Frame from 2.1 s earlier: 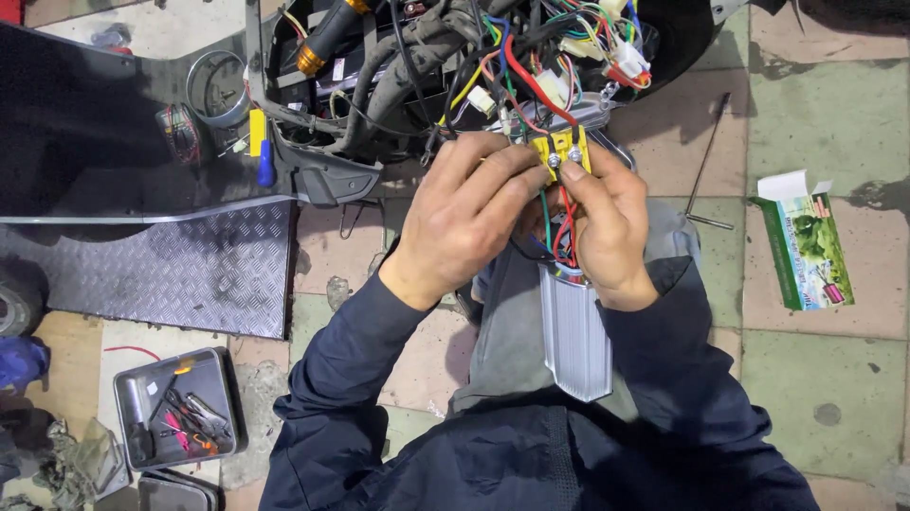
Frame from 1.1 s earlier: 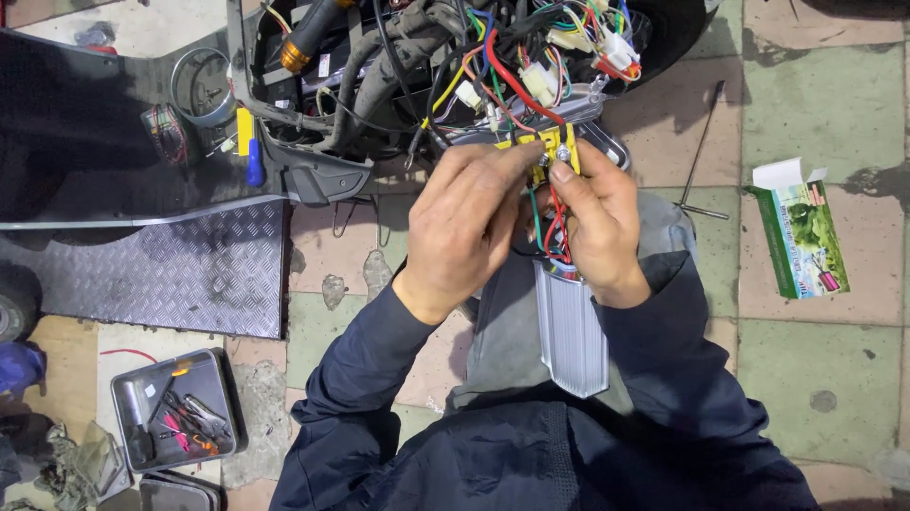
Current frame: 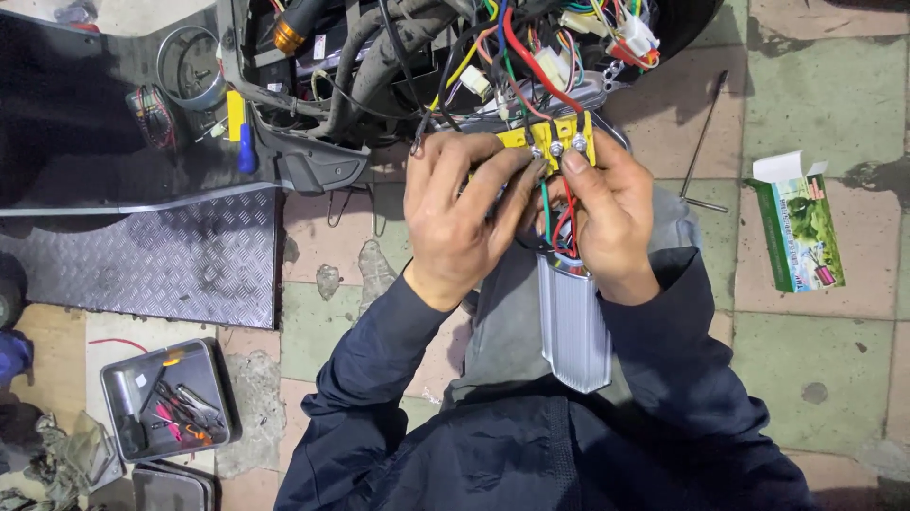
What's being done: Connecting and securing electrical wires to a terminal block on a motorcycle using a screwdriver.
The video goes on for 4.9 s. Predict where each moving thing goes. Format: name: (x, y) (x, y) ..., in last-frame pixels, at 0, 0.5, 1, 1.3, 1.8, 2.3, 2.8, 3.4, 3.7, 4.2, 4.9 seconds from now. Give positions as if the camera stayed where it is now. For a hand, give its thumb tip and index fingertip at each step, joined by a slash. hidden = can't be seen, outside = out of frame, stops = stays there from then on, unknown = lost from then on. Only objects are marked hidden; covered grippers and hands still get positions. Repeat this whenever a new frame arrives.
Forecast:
yellow terminal block: (542, 146) (540, 146) (548, 144) (541, 145) (540, 147) (547, 150) (565, 147) (559, 169) (571, 161) stops
silver finned motor controller: (574, 322) (574, 322) (574, 322) (574, 322) (574, 322) (574, 322) (574, 322) (580, 331) (586, 328) (592, 336) (587, 342)
short yellow controller wire: hidden hidden hidden hidden hidden hidden hidden (545, 223) (545, 223) (545, 223) (565, 257)
short blue controller wire: hidden hidden hidden hidden hidden hidden hidden (541, 226) (541, 226) (541, 226) (493, 234)
left hand: (537, 164)/(533, 153) (537, 159)/(536, 145) (549, 165)/(556, 147) (541, 154)/(531, 151) (534, 160)/(529, 152) (535, 170)/(530, 157) (537, 179)/(545, 165) (460, 225)/(456, 214) (520, 231)/(519, 222) (527, 212)/(531, 186) (559, 243)/(561, 214)
right hand: (579, 159)/(556, 143) (583, 164)/(555, 150) (593, 160)/(556, 146) (597, 155)/(556, 151) (590, 158)/(547, 157) (589, 163)/(565, 140) (583, 160)/(558, 145) (572, 204)/(580, 152) (604, 204)/(618, 134) (585, 203)/(619, 145) (584, 191)/(624, 148)

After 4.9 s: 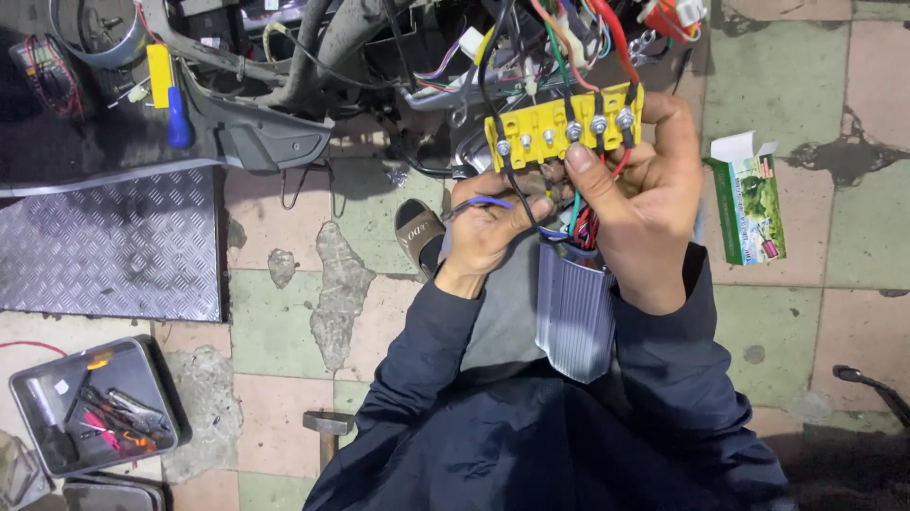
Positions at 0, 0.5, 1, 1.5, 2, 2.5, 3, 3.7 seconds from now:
yellow terminal block: (564, 126) (550, 129) (560, 125) (558, 110) (549, 118) (546, 127) (552, 126) (559, 119)
silver finned motor controller: (574, 312) (560, 312) (552, 320) (553, 323) stops
short yellow controller wire: (552, 227) (536, 218) (545, 204) (544, 198) (541, 206) (547, 214) stops
long yellow harness wire: (486, 54) (486, 54) (486, 54) (471, 36) (470, 27) (463, 27) outside (513, 17)
left hand: (544, 212)/(547, 182) (535, 189)/(526, 162) (499, 226)/(494, 168) (455, 17)/(470, 56) (455, 2)/(482, 51) (430, 73)/(446, 73) (470, 51)/(482, 37) (519, 108)/(532, 59)
right hand: (580, 156)/(624, 111) (563, 165)/(615, 107) (557, 158)/(607, 84) (556, 144)/(606, 52) (545, 149)/(595, 59) (545, 157)/(567, 63) (552, 155)/(575, 60) (553, 157)/(604, 58)

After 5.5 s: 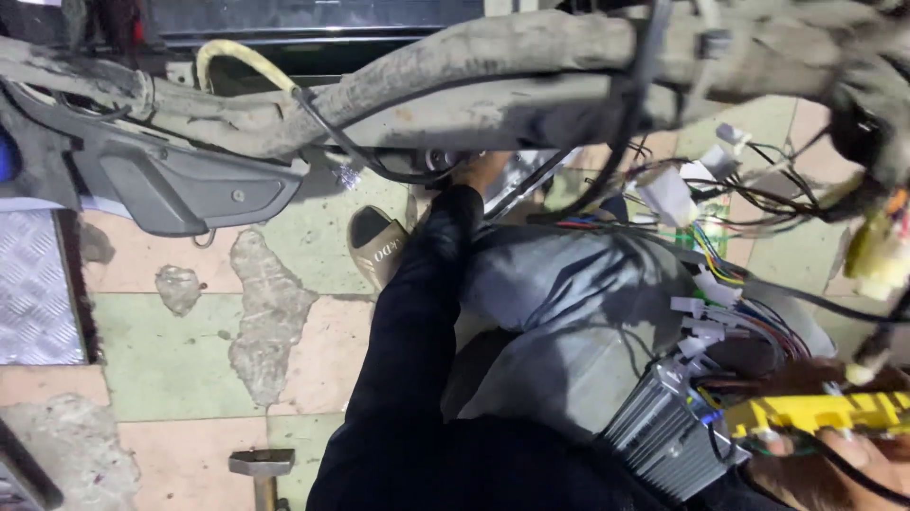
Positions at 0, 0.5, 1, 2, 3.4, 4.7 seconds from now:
yellow terminal block: (822, 414) (733, 291) (730, 275) (721, 267) (741, 322) (745, 319)
silver finned motor controller: (668, 437) (654, 460) outside outside stops
short yellow controller wire: hidden hidden (717, 440) (736, 439) (741, 434) (741, 434)
long yellow harness wire: hidden (851, 331) (851, 331) (851, 331) (834, 249) (806, 231)
left hand: (479, 140)/(492, 130) (485, 286)/(474, 266) (743, 425)/(821, 432) (732, 417)/(853, 424) (715, 384)/(788, 391) (712, 356)/(784, 374)
right hand: (876, 404)/outside (726, 318)/(820, 245) (685, 306)/(821, 230) (735, 301)/(801, 217) (692, 251)/(743, 265) (710, 249)/(736, 262)

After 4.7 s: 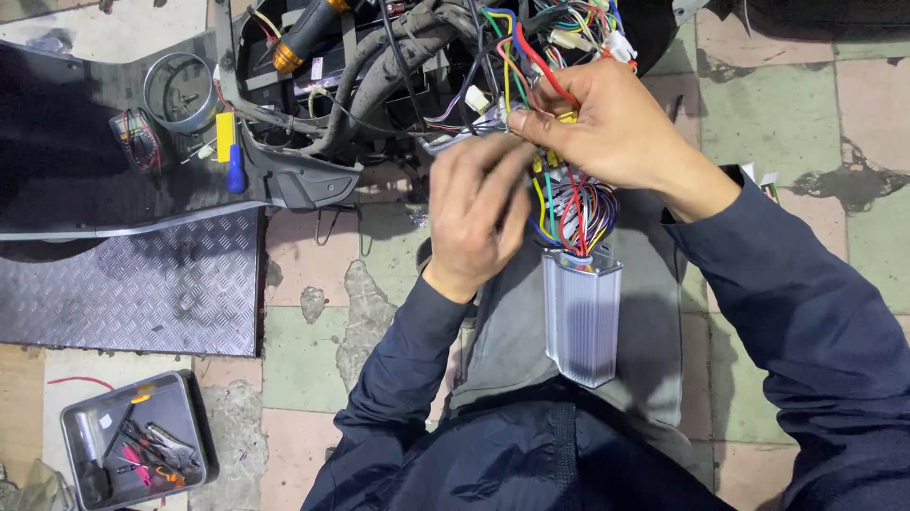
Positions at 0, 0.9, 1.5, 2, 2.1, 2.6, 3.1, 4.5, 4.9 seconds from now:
left hand: (532, 175)/(529, 145) (531, 160)/(522, 147) (523, 169)/(523, 145) (522, 172)/(531, 145) (523, 174)/(531, 143) (521, 168)/(527, 141) (529, 162)/(520, 153) (498, 204)/(505, 198) (532, 216)/(536, 205)
right hand: (521, 124)/(545, 136) (522, 121)/(544, 132) (526, 122)/(535, 127) (524, 120)/(539, 129) (525, 121)/(544, 129) (527, 122)/(548, 129) (541, 116)/(549, 142) (554, 172)/(548, 128) (554, 166)/(553, 121)

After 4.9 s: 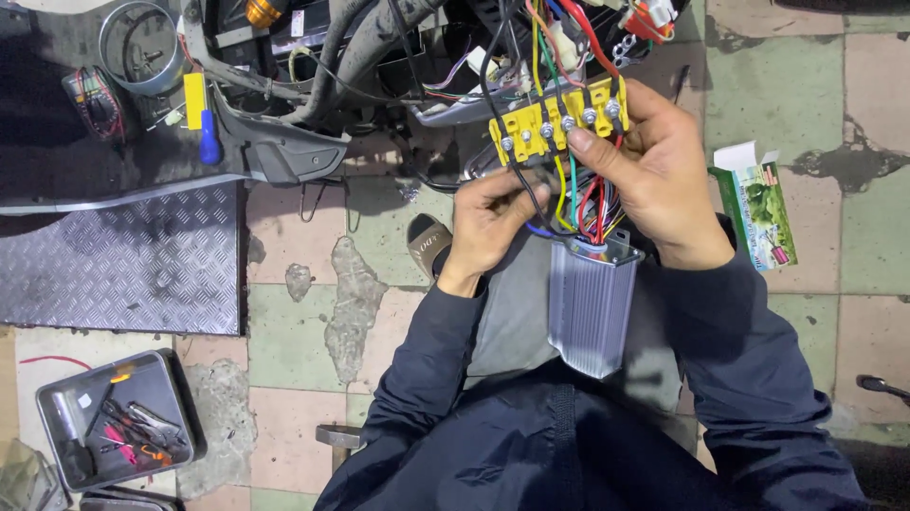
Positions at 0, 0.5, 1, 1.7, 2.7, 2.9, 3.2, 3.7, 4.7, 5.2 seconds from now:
yellow terminal block: (559, 121) (566, 128) (567, 126) (577, 128) (581, 110) (581, 109) (577, 113) (574, 109) (651, 141) hidden
silver finned motor controller: (590, 307) (590, 309) (585, 314) (590, 330) (586, 302) (582, 298) (573, 297) (573, 295) (592, 311) hidden
short blue controller wire: (536, 229) (546, 209) (549, 210) (561, 210) (561, 195) (556, 192) (550, 192) (551, 188) hidden hidden
long blue harness wire: hidden outside outside (502, 20) (537, 19) (534, 16) (528, 20) (529, 17) hidden hidden
left hand: (539, 194)/(543, 182) (538, 176)/(540, 164) (540, 193)/(541, 183) (456, 39)/(469, 46) (535, 83)/(531, 59) (526, 81)/(507, 69) (526, 85)/(517, 72) (535, 76)/(498, 65) (445, 179)/(449, 176) (541, 252)/(542, 249)
right hand: (573, 142)/(575, 89) (579, 149)/(581, 98) (550, 160)/(584, 92) (560, 158)/(590, 86) (561, 141)/(602, 75) (560, 138)/(611, 74) (559, 143)/(615, 73) (553, 148)/(609, 68) (636, 168)/(664, 113) unknown

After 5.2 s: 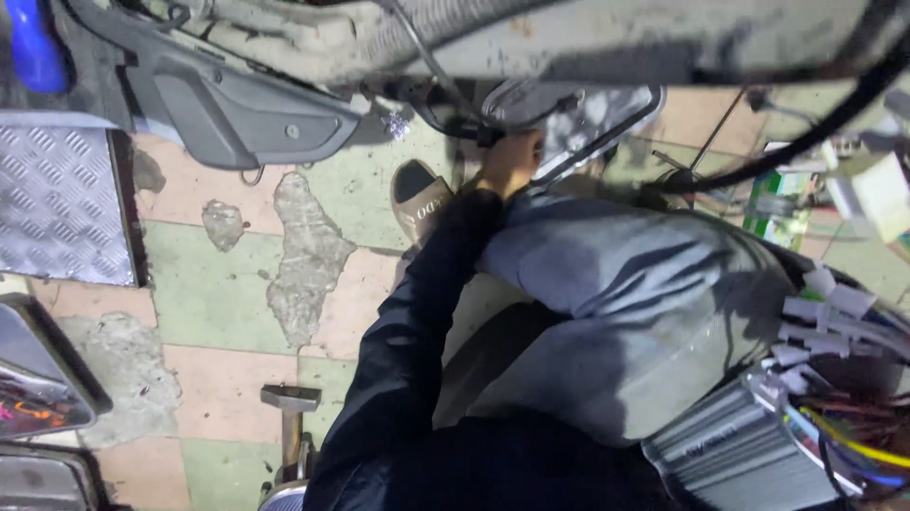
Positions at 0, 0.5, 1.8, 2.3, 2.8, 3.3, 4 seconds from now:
yellow terminal block: hidden hidden (868, 142) (854, 128) outside outside outside
left hand: (538, 153)/(538, 148) (562, 131)/(558, 127) outside outside outside outside outside

